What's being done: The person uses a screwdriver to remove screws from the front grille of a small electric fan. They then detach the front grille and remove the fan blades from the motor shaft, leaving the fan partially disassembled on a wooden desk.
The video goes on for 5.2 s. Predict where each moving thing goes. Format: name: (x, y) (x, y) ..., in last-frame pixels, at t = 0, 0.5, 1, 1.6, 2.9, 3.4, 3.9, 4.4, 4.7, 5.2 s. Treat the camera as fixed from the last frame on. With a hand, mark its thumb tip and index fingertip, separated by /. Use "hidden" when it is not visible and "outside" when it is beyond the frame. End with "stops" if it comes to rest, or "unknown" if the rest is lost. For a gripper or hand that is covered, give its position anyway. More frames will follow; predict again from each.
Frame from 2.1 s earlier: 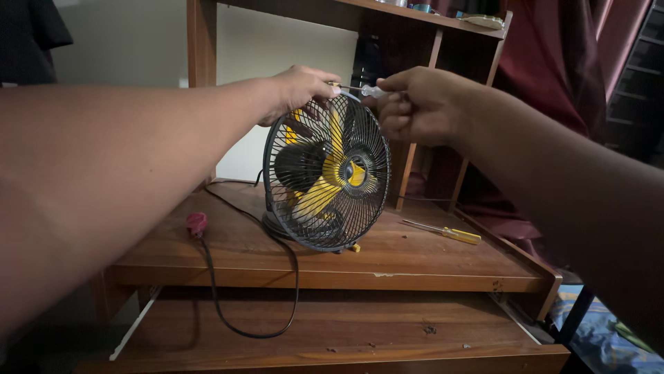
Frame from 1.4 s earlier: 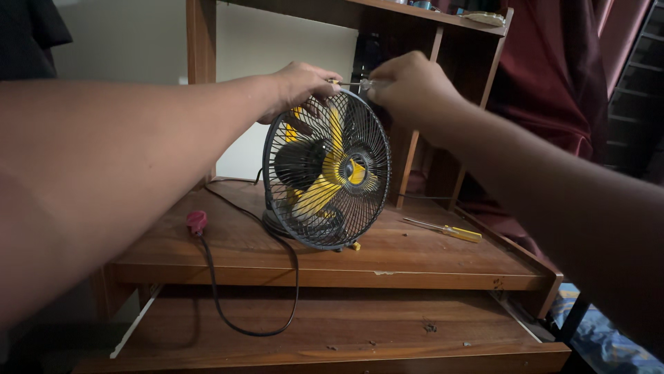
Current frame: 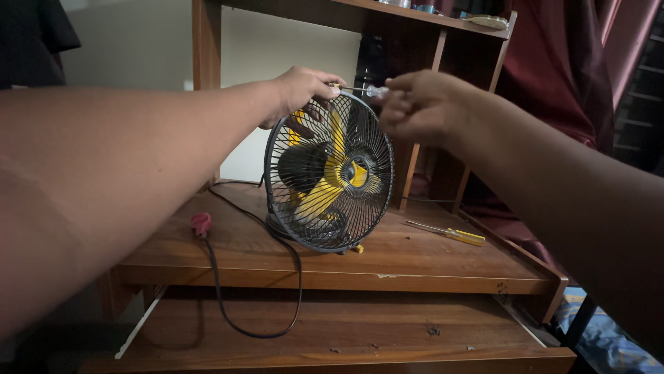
clear-handled screwdriver: (372, 91) (362, 86) (370, 86) (365, 83) (360, 86) (362, 89) (372, 87) (364, 89) (365, 91) (369, 92)
left hand: (335, 94)/(349, 86) (334, 96)/(346, 89) (334, 95)/(344, 87) (335, 95)/(346, 89) (329, 96)/(340, 88) (338, 94)/(343, 99) (338, 89)/(347, 92) (338, 93)/(346, 94) (336, 90)/(345, 90) (350, 131)/(346, 90)
right hand: (394, 82)/(381, 93) (372, 91)/(366, 82) (387, 68)/(390, 77) (378, 86)/(372, 79) (372, 104)/(363, 101) (370, 92)/(372, 106) (383, 74)/(387, 78) (371, 94)/(373, 96) (371, 95)/(365, 83) (370, 81)/(376, 89)

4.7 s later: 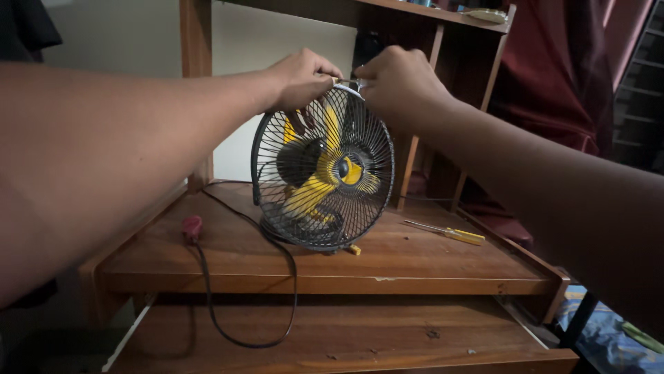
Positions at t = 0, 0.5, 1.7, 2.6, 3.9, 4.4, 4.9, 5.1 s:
left hand: (329, 82)/(339, 82) (344, 124)/(339, 81) (343, 118)/(340, 76) (341, 119)/(340, 77) (341, 116)/(339, 72) (344, 121)/(342, 75) stops
right hand: (365, 87)/(358, 74) (364, 72)/(371, 80) (360, 85)/(362, 75) (357, 80)/(353, 84) (354, 96)/(348, 77) (359, 97)/(355, 83) (368, 70)/(359, 75) (376, 102)/(353, 96)

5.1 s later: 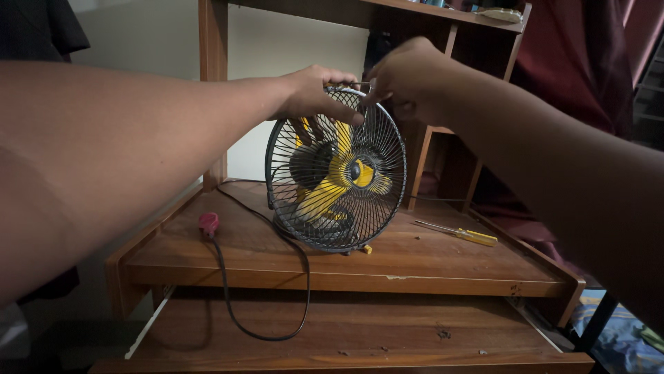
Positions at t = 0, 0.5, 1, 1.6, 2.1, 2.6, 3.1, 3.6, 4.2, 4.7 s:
clear-handled screwdriver: (371, 83) (368, 87) (368, 84) (380, 85) (376, 82) (377, 83) (374, 89) (378, 93) (367, 73) (358, 72)
left hand: (359, 129)/(355, 80) (356, 83)/(367, 92) (348, 87)/(358, 87) (343, 88)/(353, 90) (351, 91)/(361, 91) (345, 89)/(354, 86) (350, 91)/(361, 89) (346, 91)/(354, 89) (342, 88)/(348, 82) (346, 86)/(352, 87)
right hand: (390, 109)/(367, 103) (370, 83)/(366, 92) (387, 94)/(369, 86) (389, 72)/(376, 87) (393, 84)/(364, 83) (397, 102)/(374, 94) (379, 94)/(373, 76) (381, 102)/(381, 92) (347, 81)/(361, 95) (342, 84)/(358, 81)

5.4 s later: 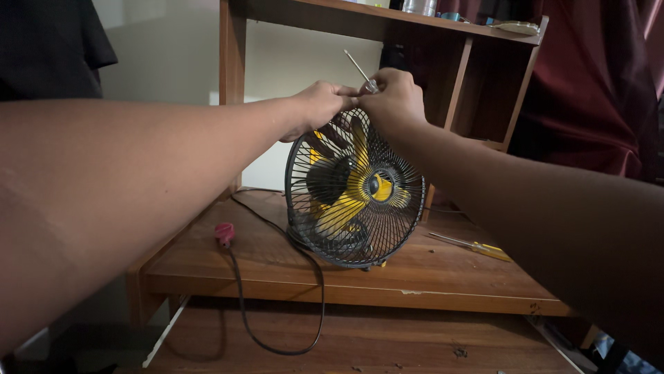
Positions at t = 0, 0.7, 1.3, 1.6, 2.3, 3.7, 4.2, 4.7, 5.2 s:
clear-handled screwdriver: (370, 85) (375, 81) (375, 86) (403, 111) (445, 229) (440, 216) (381, 117) (373, 113) (374, 111)
left hand: (358, 101)/(367, 101) (360, 99)/(366, 95) (360, 103)/(366, 101) (355, 103)/(363, 99) (356, 103)/(367, 101) (359, 103)/(352, 100) (360, 101)/(371, 96) (355, 104)/(370, 102) (359, 104)/(371, 103)
right hand: (356, 101)/(367, 94) (362, 98)/(370, 98) (368, 101)/(379, 96) (387, 113)/(400, 124) (430, 228)/(431, 238) (426, 218)/(434, 215) (379, 124)/(371, 105) (374, 115)/(367, 109) (381, 110)/(369, 110)

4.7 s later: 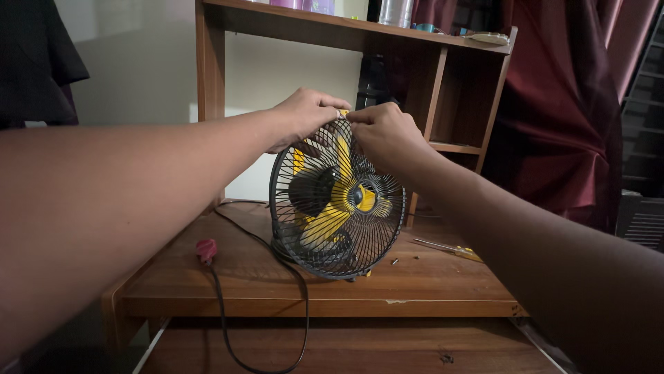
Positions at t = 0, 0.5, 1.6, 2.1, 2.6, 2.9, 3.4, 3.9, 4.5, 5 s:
clear-handled screwdriver: (354, 124) (355, 120) (363, 115) (345, 119) (357, 118) (360, 115) (365, 109) (365, 111) (364, 115) (369, 109)
right hand: (355, 126)/(348, 120) (363, 120)/(351, 119) (366, 100)/(366, 102) (362, 124)/(364, 123) (362, 110)/(360, 111) (360, 112)/(369, 123) (365, 106)/(362, 102) (363, 114)/(358, 114) (368, 107)/(358, 108) (372, 99)/(363, 114)

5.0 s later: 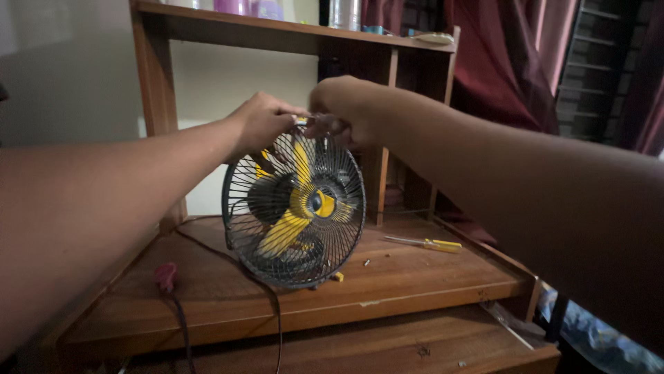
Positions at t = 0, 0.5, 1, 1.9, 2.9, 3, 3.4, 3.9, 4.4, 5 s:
small black fan with yellow blades: (294, 206) (291, 209) (287, 215) (286, 213) (288, 212) (287, 211) (277, 221) (289, 213) (296, 210) (294, 211)
clear-handled screwdriver: (316, 118) (297, 126) (302, 130) hidden (302, 130) (303, 129) (305, 127) (307, 124) hidden hidden
left hand: (288, 123)/(304, 119) (287, 124)/(303, 125) (293, 128)/(298, 132) (281, 130)/(298, 121) (284, 128)/(304, 121) (280, 130)/(296, 120) (276, 130)/(291, 122) (285, 126)/(300, 121) stops
right hand: (318, 109)/(311, 124) (308, 132)/(319, 131) (307, 117)/(301, 128) (307, 130)/(301, 125) (304, 117)/(300, 126) (301, 119)/(297, 132) (289, 128)/(291, 124) (308, 109)/(307, 115) (321, 128)/(309, 120) (319, 130)/(306, 120)

